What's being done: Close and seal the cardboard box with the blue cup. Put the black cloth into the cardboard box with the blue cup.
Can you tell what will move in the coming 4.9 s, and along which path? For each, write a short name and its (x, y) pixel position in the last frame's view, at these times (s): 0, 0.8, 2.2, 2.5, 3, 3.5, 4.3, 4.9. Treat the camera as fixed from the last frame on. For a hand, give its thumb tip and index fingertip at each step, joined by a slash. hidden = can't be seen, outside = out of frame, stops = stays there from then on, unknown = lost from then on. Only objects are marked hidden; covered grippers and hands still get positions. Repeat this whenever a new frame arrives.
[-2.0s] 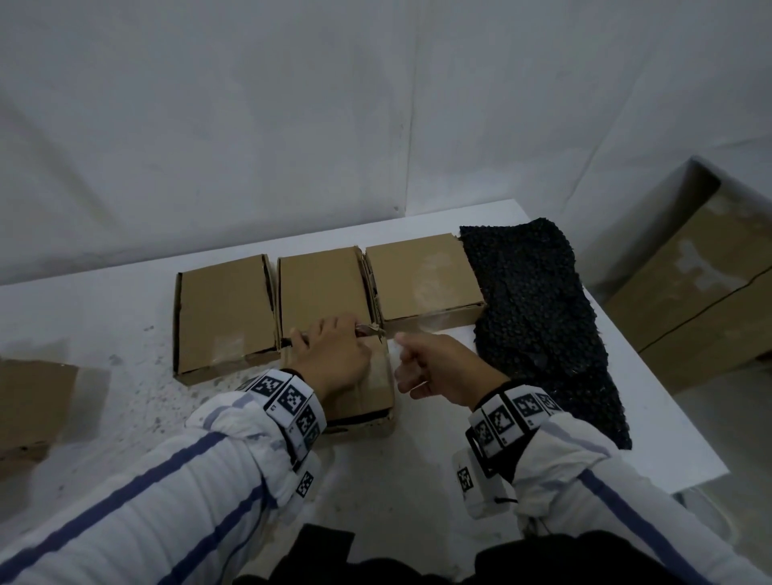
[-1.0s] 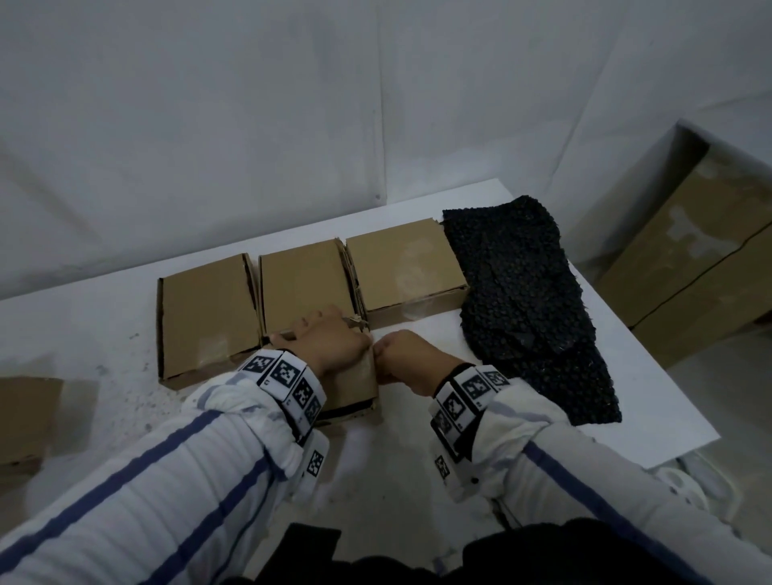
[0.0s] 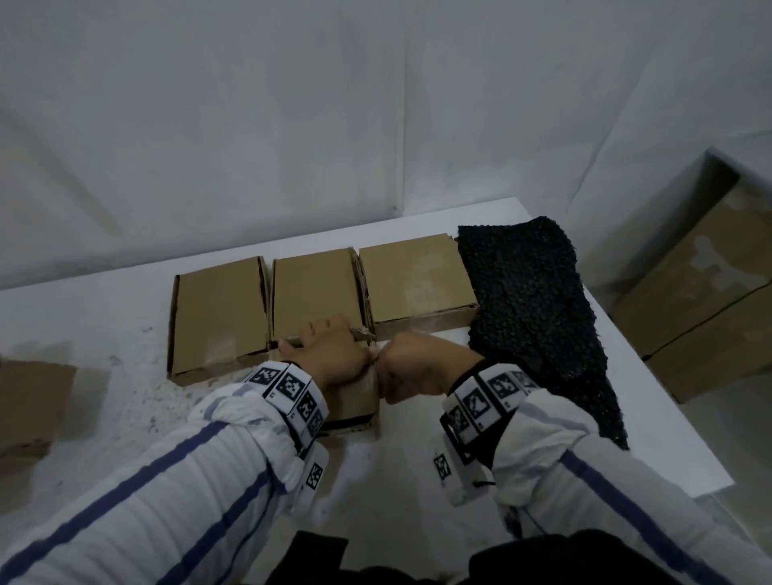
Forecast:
open cardboard box: (27, 410) (27, 410) (27, 410) (27, 410) (99, 383) (204, 403) (282, 400) (268, 403)
blue cup: hidden hidden outside outside (17, 416) (92, 414) (205, 395) (207, 388)
black bubble-textured cloth: (526, 302) (528, 279) (185, 315) outside outside (70, 439) (197, 414) (192, 419)
left hand: (373, 346)/(349, 331) (453, 287)/(452, 270) (184, 295)/(178, 267) outside outside (55, 368)/(69, 368) (174, 351)/(179, 352) (177, 350)/(183, 354)
right hand: (380, 383)/(367, 382) (507, 309)/(508, 306) (191, 297)/(169, 269) (19, 354)/outside outside (101, 450)/(119, 444) (215, 419)/(228, 424) (206, 412)/(219, 419)

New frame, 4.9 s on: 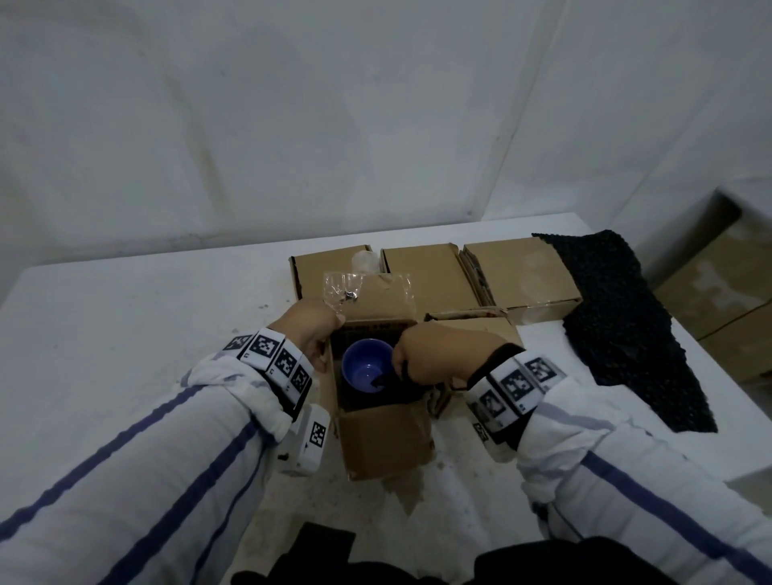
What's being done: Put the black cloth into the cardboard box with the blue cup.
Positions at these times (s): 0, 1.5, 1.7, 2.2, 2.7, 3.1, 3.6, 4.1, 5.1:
open cardboard box: (378, 384) (348, 328) (348, 328) (348, 328) (348, 328) (348, 328) (382, 389) (385, 396) (382, 406)
black bubble-textured cloth: (613, 308) (613, 308) (613, 308) (598, 288) (594, 291) (444, 286) (382, 336) (379, 342) hidden
black bubble-textured cloth: hidden hidden hidden hidden hidden (619, 304) (619, 304) (619, 304) (612, 287)
left hand: (342, 321)/(334, 327) (527, 254)/(532, 234) (569, 265)/(572, 254) (584, 272)/(592, 267) (600, 277)/(613, 258) (434, 284)/(438, 262) (359, 311)/(372, 301) (370, 312)/(375, 313) (593, 298)/(610, 299)
right hand: (397, 374)/(402, 383) (559, 290)/(553, 301) (600, 314)/(598, 315) (606, 311)/(604, 320) (581, 260)/(601, 254) (447, 287)/(441, 242) (395, 353)/(398, 353) (404, 348)/(398, 347) (597, 329)/(601, 325)

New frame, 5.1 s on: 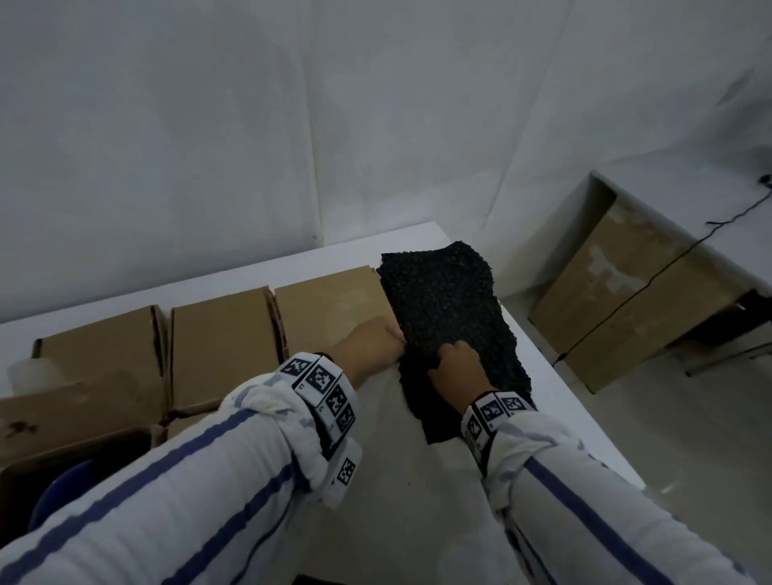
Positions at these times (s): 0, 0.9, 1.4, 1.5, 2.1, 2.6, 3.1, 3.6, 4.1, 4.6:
black bubble-textured cloth: (446, 316) (287, 379) outside outside outside outside hidden hidden hidden hidden
black bubble-textured cloth: hidden (453, 344) (453, 344) (453, 344) (453, 344) (453, 344) (453, 344) (448, 328) (442, 338) (283, 358)
left hand: (397, 348)/(402, 354) (257, 332)/(266, 313) outside outside outside/(44, 532) (26, 496)/(58, 492) (299, 364)/(316, 353) (385, 353)/(384, 350) (420, 299)/(417, 335) (256, 302)/(252, 293)
right hand: (433, 368)/(443, 359) (263, 344)/(264, 294) (49, 419)/(7, 432) (15, 466)/outside (16, 571)/(34, 559) (31, 573)/(22, 580) (353, 354)/(351, 368) (421, 364)/(430, 358) (415, 324)/(424, 332) (311, 353)/(285, 304)

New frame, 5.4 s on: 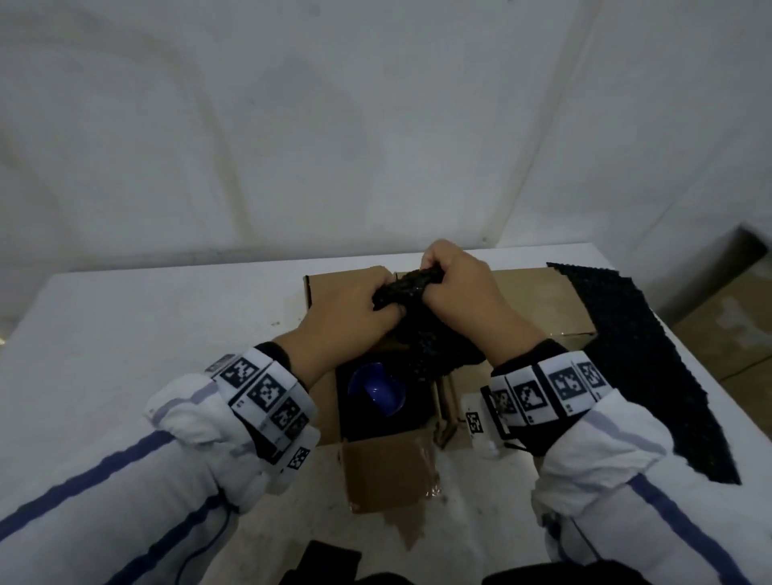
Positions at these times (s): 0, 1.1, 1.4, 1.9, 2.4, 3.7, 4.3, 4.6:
black bubble-textured cloth: (422, 323) (376, 391) (377, 392) (385, 391) (378, 388) (394, 362) hidden hidden
black bubble-textured cloth: (645, 362) (645, 362) (645, 362) (645, 362) (645, 362) (643, 327) (665, 305) (633, 290)
left hand: (402, 303)/(396, 299) (356, 354)/(357, 351) (353, 350)/(341, 360) (368, 386)/(355, 376) (354, 346)/(352, 352) (599, 340)/(594, 344) (660, 342)/(650, 320) (608, 278)/(614, 282)
right hand: (427, 282)/(422, 273) (373, 347)/(364, 338) (386, 366)/(362, 354) (400, 375)/(390, 376) (401, 377)/(397, 377) (610, 370)/(612, 361) (641, 296)/(659, 303) (610, 270)/(604, 249)

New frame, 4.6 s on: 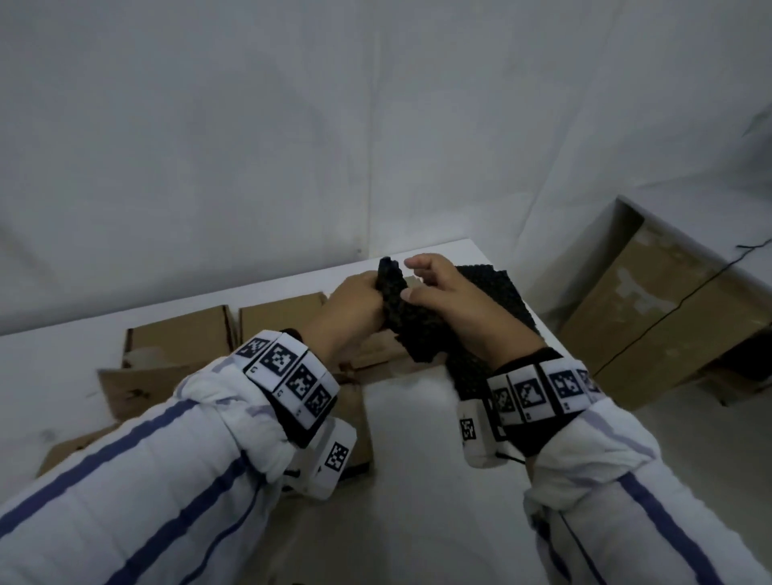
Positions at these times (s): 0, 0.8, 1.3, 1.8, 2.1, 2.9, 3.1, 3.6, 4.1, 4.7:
black bubble-textured cloth: (410, 316) (129, 500) (141, 501) (145, 487) (153, 485) (152, 452) stops
black bubble-textured cloth: (497, 308) (497, 308) (497, 308) (497, 308) (497, 308) (497, 308) (486, 329) (486, 334) (443, 336) (320, 321)
left hand: (409, 298)/(408, 304) (142, 496)/(150, 460) (157, 493)/(178, 483) (158, 489)/(166, 465) (141, 473)/(160, 445) (410, 348)/(409, 340) (447, 349)/(438, 346) (463, 323)/(450, 349) (424, 283)/(427, 284) (252, 274)/(267, 275)
right hand: (397, 293)/(397, 267) (183, 454)/(169, 460) (170, 487)/(170, 483) (159, 505)/(175, 464) (184, 495)/(183, 456) (468, 352)/(463, 361) (464, 370)/(477, 369) (478, 337)/(492, 343) (467, 308)/(475, 327) (367, 292)/(368, 267)

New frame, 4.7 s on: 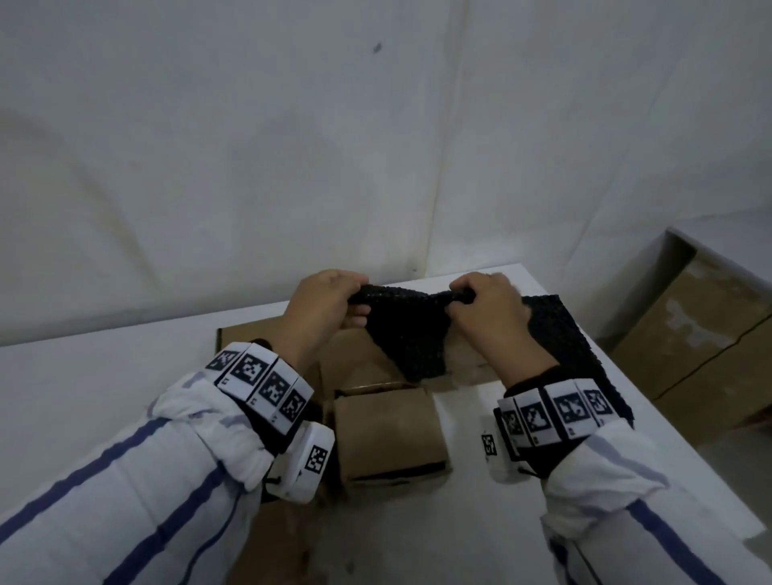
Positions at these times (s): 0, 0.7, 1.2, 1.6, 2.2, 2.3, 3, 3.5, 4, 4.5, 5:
black bubble-textured cloth: (410, 326) (148, 413) (144, 453) (172, 452) (191, 456) (196, 454) (201, 461) (207, 468) (206, 467) (205, 471) (210, 473)
left hand: (356, 281)/(368, 282) (233, 360)/(257, 358) (182, 407)/(229, 396) (217, 407)/(227, 407) (240, 488)/(249, 413) (245, 482)/(252, 417) (251, 458)/(271, 421) (246, 470)/(265, 428) (251, 462)/(267, 430) (256, 476)/(265, 422) (246, 485)/(258, 426)
right hand: (451, 302)/(451, 280) (238, 371)/(262, 386) (289, 424)/(317, 375) (278, 427)/(290, 409) (290, 424)/(274, 397) (285, 436)/(280, 409) (276, 448)/(288, 453) (302, 451)/(306, 427) (285, 459)/(294, 440) (283, 447)/(283, 417) (268, 484)/(273, 414)

